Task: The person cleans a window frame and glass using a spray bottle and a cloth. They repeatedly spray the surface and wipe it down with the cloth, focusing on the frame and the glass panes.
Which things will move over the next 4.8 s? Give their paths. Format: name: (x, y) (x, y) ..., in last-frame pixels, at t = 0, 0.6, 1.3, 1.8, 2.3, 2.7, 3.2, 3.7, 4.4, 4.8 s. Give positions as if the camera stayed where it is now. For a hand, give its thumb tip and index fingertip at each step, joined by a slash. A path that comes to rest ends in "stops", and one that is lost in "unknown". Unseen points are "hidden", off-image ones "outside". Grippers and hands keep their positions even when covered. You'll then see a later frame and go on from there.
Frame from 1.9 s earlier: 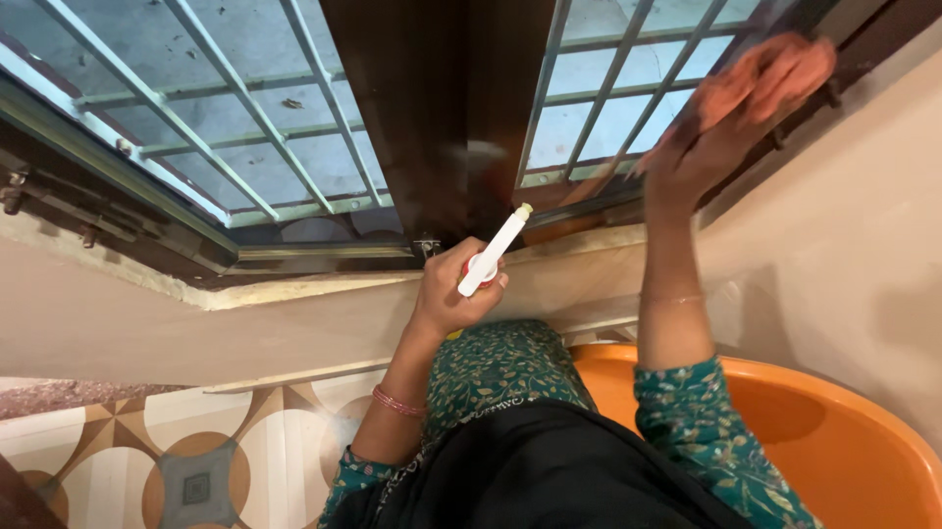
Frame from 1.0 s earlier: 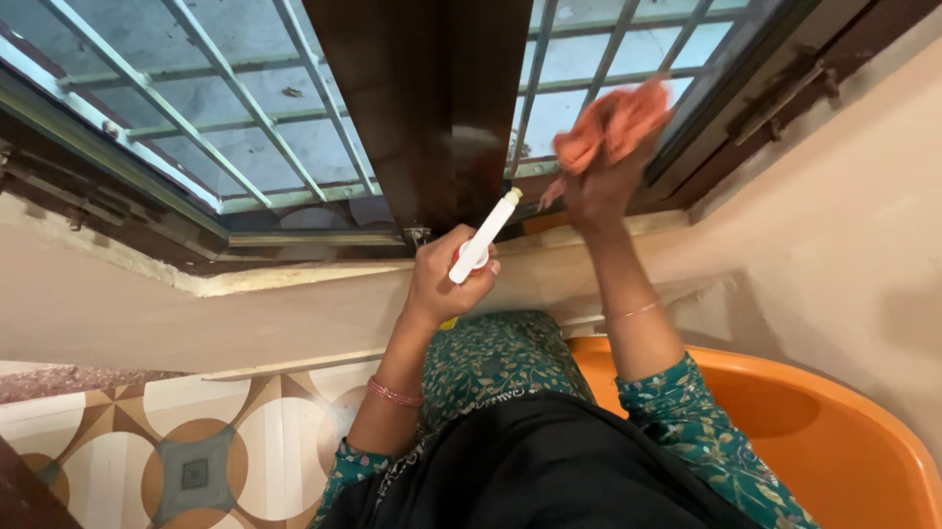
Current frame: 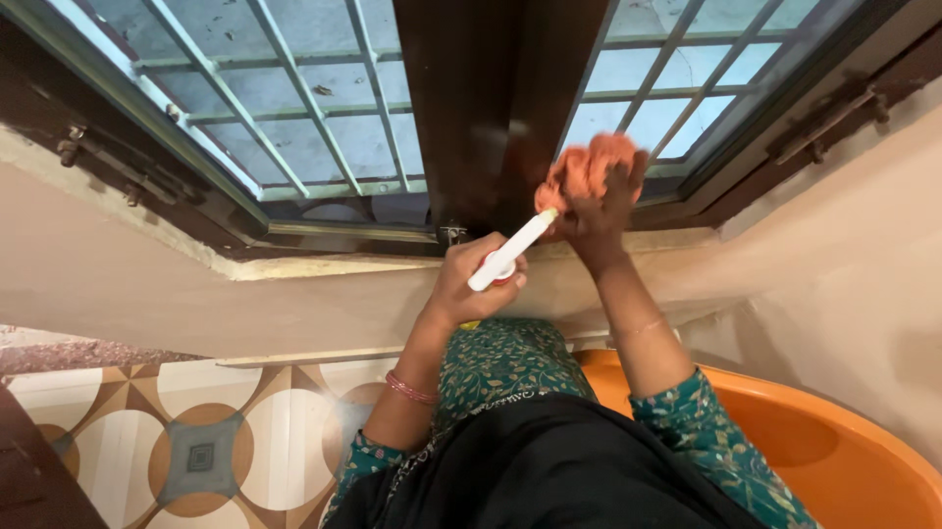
spray bottle with white and red trigger head: (502, 262) (336, 322) (177, 300) (113, 306) (123, 298) (138, 312) stops
orange cleaning cloth: (592, 170) (514, 117) (381, 209) (358, 195) (315, 181) (281, 200) (165, 116) (241, 237) (222, 192) (289, 211)
left hand: (519, 279)/(514, 264) (366, 309)/(359, 295) (215, 288)/(203, 267) (161, 297)/(153, 272) (168, 297)/(164, 273) (179, 307)/(168, 284) (173, 314)/(165, 293) (174, 310)/(162, 290) stops
right hand: (559, 187)/(581, 157) (488, 151)/(499, 123) (390, 227)/(365, 211) (337, 203)/(317, 183) (300, 197)/(294, 189) (265, 227)/(259, 215) (159, 166)/(143, 155) (225, 256)/(212, 244) (208, 198)/(186, 195) (272, 237)/(258, 227)

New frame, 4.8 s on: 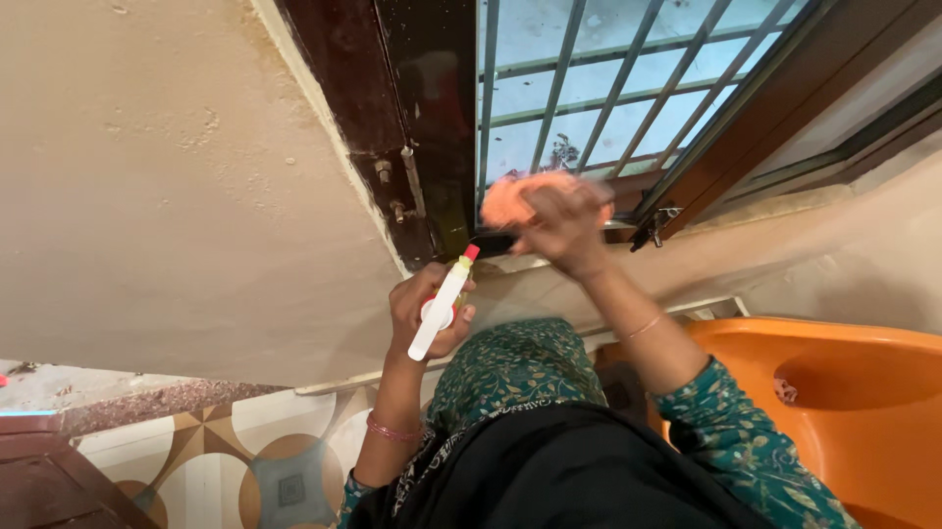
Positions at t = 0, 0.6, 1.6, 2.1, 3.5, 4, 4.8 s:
spray bottle with white and red trigger head: (440, 310) (442, 294) (434, 295) (486, 299) (747, 207) (745, 217) (739, 216)
orange cleaning cloth: (537, 200) (577, 211) (607, 215) (883, 57) (780, 152) (902, 96) (874, 81)
left hand: (473, 300)/(462, 280) (477, 293)/(468, 275) (468, 292)/(458, 270) (511, 291)/(498, 270) (766, 217)/(759, 200) (765, 221)/(764, 203) (758, 221)/(760, 203)
right hand: (515, 228)/(509, 218) (554, 227)/(555, 224) (602, 221)/(598, 220) (788, 80)/(814, 68) (750, 174)/(766, 168) (874, 85)/(881, 90) (831, 97)/(853, 86)

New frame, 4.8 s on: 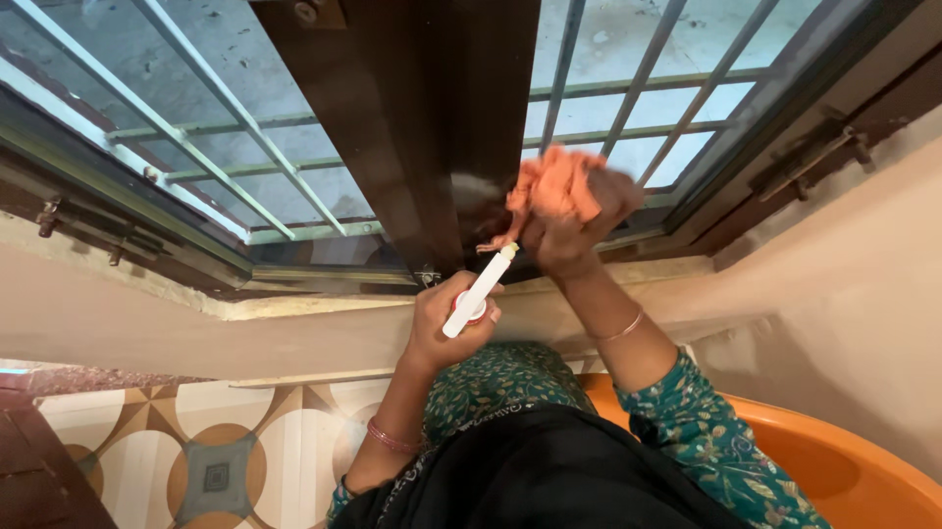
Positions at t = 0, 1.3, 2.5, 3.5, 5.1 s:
orange cleaning cloth: (556, 187) (632, 213) (774, 70) (577, 124) (627, 113)
right hand: (519, 198)/(531, 191) (629, 207)/(628, 204) (678, 98)/(711, 64) (528, 143)/(533, 123) (593, 145)/(592, 115)

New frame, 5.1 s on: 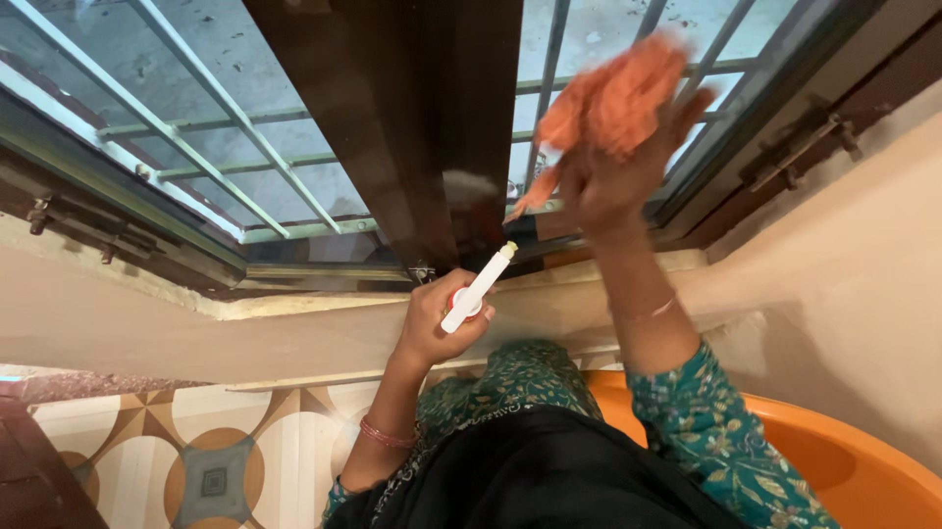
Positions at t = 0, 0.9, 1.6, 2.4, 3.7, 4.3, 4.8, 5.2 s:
orange cleaning cloth: (615, 103) (690, 110) (619, 219) (630, 209) (583, 132) (536, 239) (673, 91) (667, 180)
right hand: (582, 136)/(581, 106) (679, 118)/(709, 77) (595, 228)/(609, 206) (619, 220)/(663, 193) (555, 158)/(566, 113) (510, 257)/(507, 241) (613, 117)/(635, 86) (605, 189)/(628, 167)

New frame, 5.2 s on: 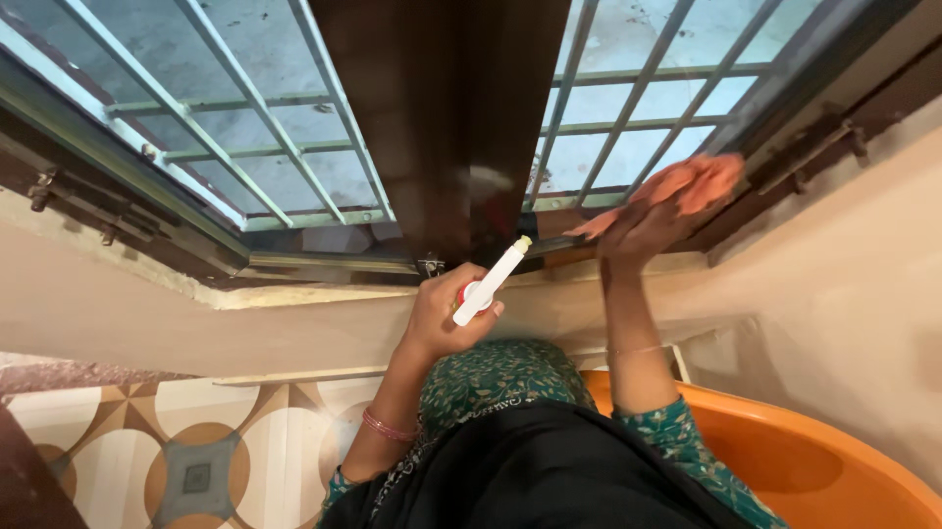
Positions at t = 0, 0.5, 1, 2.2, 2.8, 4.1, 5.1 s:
spray bottle with white and red trigger head: (480, 292) (407, 320) (178, 350) (149, 367) (143, 365) (149, 364) (147, 349)
orange cleaning cloth: (686, 184) (527, 257) (522, 274) (280, 278) (293, 280) (351, 203) (362, 259)
left hand: (500, 305)/(490, 283) (432, 330)/(428, 284) (218, 339)/(208, 318) (177, 368)/(165, 336) (171, 369)/(161, 340) (173, 376)/(164, 343) (173, 360)/(161, 333)
right hand: (622, 189)/(647, 169) (505, 260)/(521, 236) (503, 281)/(530, 260) (267, 291)/(263, 275) (302, 301)/(279, 284) (324, 200)/(324, 170) (336, 254)/(348, 232)

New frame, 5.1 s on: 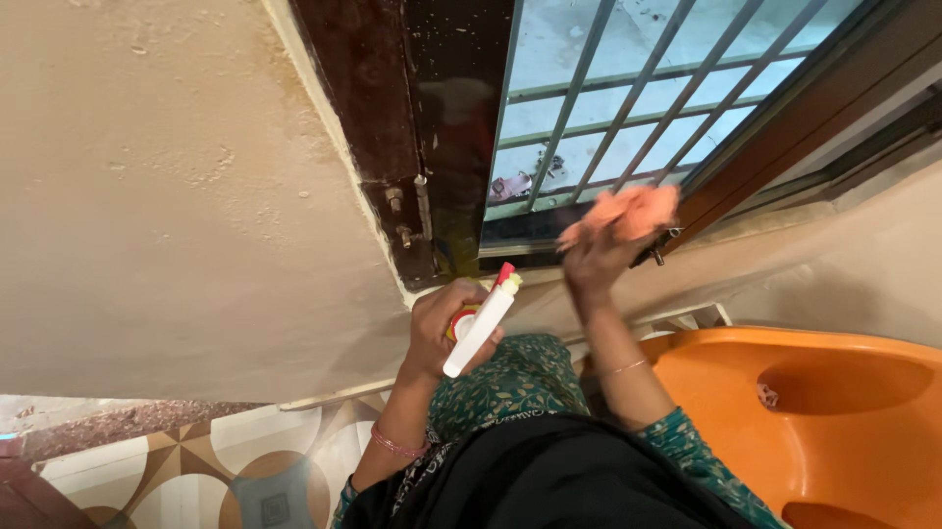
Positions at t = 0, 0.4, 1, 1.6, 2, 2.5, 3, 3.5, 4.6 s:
spray bottle with white and red trigger head: (473, 322) (467, 323) (469, 328) (545, 298) (728, 273) (799, 256) (777, 261) (781, 267) (791, 269)
orange cleaning cloth: (630, 213) (532, 179) (565, 232) (865, 131) (799, 139) (868, 138) (911, 91) (781, 147) (829, 122)
left hand: (501, 328)/(486, 303) (498, 324)/(479, 302) (498, 326)/(483, 301) (576, 294)/(567, 276) (753, 286)/(746, 255) (821, 259)/(812, 235) (798, 266)/(784, 242) (804, 270)/(793, 245) (808, 272)/(798, 245)
right hand: (589, 215)/(615, 189) (515, 192)/(523, 169) (545, 246)/(558, 219) (826, 129)/(904, 90) (772, 171)/(787, 130) (839, 138)/(862, 108) (847, 112)/(881, 83) (757, 155)/(810, 120) (798, 132)/(815, 114)

